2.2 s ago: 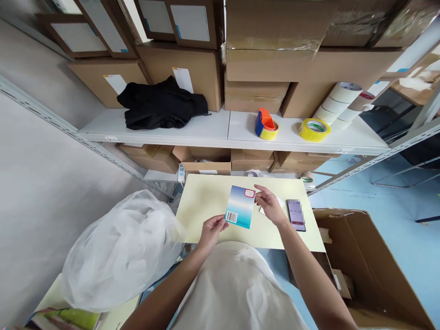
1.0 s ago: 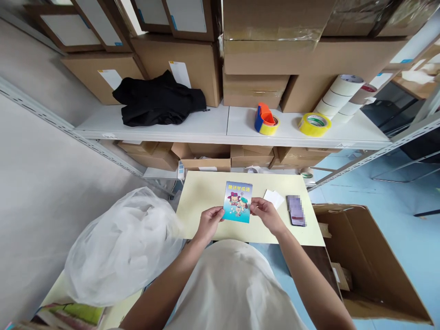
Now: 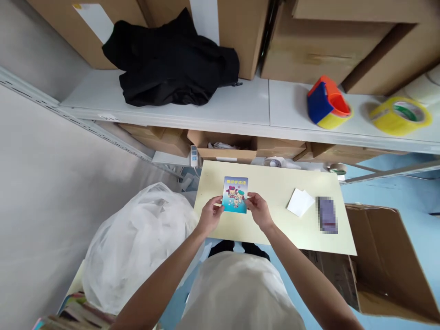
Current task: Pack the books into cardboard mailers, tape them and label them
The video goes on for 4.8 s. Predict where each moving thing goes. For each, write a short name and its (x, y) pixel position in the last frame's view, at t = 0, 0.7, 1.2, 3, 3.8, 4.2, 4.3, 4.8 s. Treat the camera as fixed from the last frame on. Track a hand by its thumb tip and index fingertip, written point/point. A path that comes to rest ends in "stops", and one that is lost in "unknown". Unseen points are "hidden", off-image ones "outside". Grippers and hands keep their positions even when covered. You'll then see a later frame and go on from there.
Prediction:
small blue picture book: (235, 194) (211, 172) stops
orange and blue tape dispenser: (328, 103) hidden hidden (360, 115) (281, 211) (284, 210) (286, 210) (292, 210)
left hand: (224, 206)/(224, 198) (202, 181)/(206, 176) (202, 181)/(204, 175) (359, 146)/(341, 126) (282, 225)/(277, 214) (288, 225)/(280, 212) (289, 225)/(281, 212) (280, 222)/(274, 214)
right hand: (246, 200)/(247, 197) (215, 180)/(213, 176) (216, 183)/(220, 175) (367, 145)/(372, 130) (289, 226)/(292, 217) (293, 225)/(296, 215) (294, 224)/(297, 215) (302, 219)/(306, 207)

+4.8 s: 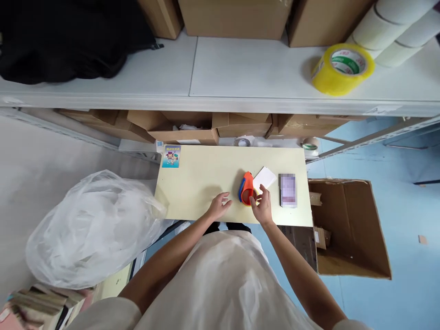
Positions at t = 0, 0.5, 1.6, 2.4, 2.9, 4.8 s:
white foam wrapping sheet: hidden hidden (85, 253) (105, 225) (160, 188) (185, 196)
left hand: (233, 202)/(231, 194) (190, 229)/(191, 221) (104, 251)/(112, 244) (100, 250)/(97, 241) (74, 209)/(79, 203) (161, 162)/(165, 163)
right hand: (252, 197)/(259, 186) (215, 202)/(212, 198) (55, 265)/(50, 270) (98, 193)/(110, 191) (206, 157)/(216, 150) (174, 170)/(180, 162)

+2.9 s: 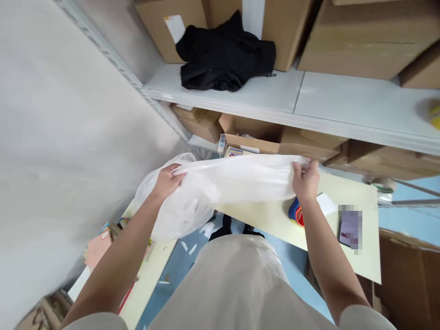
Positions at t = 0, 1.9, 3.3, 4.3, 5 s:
small blue picture book: (234, 152) (234, 158) (269, 207) (276, 206) (263, 203)
white foam wrapping sheet: (244, 178) (243, 194) (243, 194) (247, 195) (244, 198)
left hand: (185, 174)/(185, 171) (225, 159)/(225, 162) (260, 223)/(266, 214) (274, 218)/(279, 212) (261, 212)/(260, 205)
right hand: (295, 164)/(300, 160) (236, 169)/(239, 164) (272, 222)/(282, 214) (272, 218)/(276, 216) (258, 216)/(259, 210)

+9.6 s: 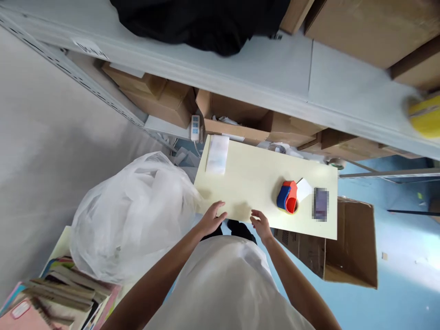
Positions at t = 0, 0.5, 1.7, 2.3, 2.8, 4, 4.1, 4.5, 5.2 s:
brown cardboard mailer with white labels: hidden hidden hidden outside outside (285, 224) (278, 220) (259, 205) (259, 201)
left hand: (226, 213)/(226, 203) (213, 232)/(209, 219) unknown
right hand: (250, 217)/(251, 212) (247, 217)/(245, 211) outside outside outside (326, 240)/(318, 232) (321, 236)/(314, 229) (302, 217)/(300, 214) (279, 210)/(288, 192)

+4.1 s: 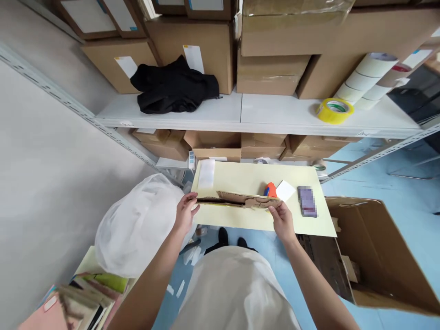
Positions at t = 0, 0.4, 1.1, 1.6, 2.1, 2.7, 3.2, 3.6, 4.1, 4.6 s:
brown cardboard mailer with white labels: (238, 200) (228, 195) (233, 196) (233, 191) (232, 194) (235, 193) (236, 199) (237, 196) (236, 192) (235, 187)
left hand: (197, 199)/(196, 196) (196, 197)/(197, 190) (208, 197)/(209, 195) (216, 190)/(216, 189) (206, 218)/(212, 199) (216, 204)/(218, 201) (216, 206)/(219, 200) (217, 203)/(221, 197) (217, 199)/(220, 195) (218, 194)/(210, 185)
right hand: (271, 206)/(271, 205) (260, 197)/(261, 198) (250, 200)/(256, 186) (251, 201)/(251, 187) (244, 219)/(248, 192) (257, 202)/(252, 192) (255, 207)/(250, 195) (256, 203)/(251, 193) (255, 196)/(251, 186) (253, 191)/(262, 169)

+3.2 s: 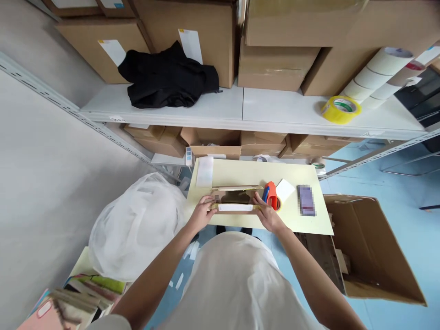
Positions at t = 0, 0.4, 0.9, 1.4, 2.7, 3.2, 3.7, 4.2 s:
orange and blue tape dispenser: (271, 195) (271, 195) (271, 195) (271, 195) (271, 195) (271, 193) (249, 190) (244, 194)
brown cardboard mailer with white labels: (236, 200) (237, 196) (235, 192) (234, 187) (233, 196) (233, 199) (234, 202) (228, 205)
left hand: (215, 207)/(219, 201) (217, 204)/(220, 198) (216, 200)/(219, 196) (217, 194)/(209, 185) (234, 213)/(232, 192) unknown
right hand: (256, 208)/(250, 195) (256, 205)/(251, 193) (255, 196)/(250, 186) (252, 191)/(262, 169) (246, 211)/(250, 190) (263, 202)/(266, 202) (261, 180)/(267, 191) (252, 185)/(261, 194)

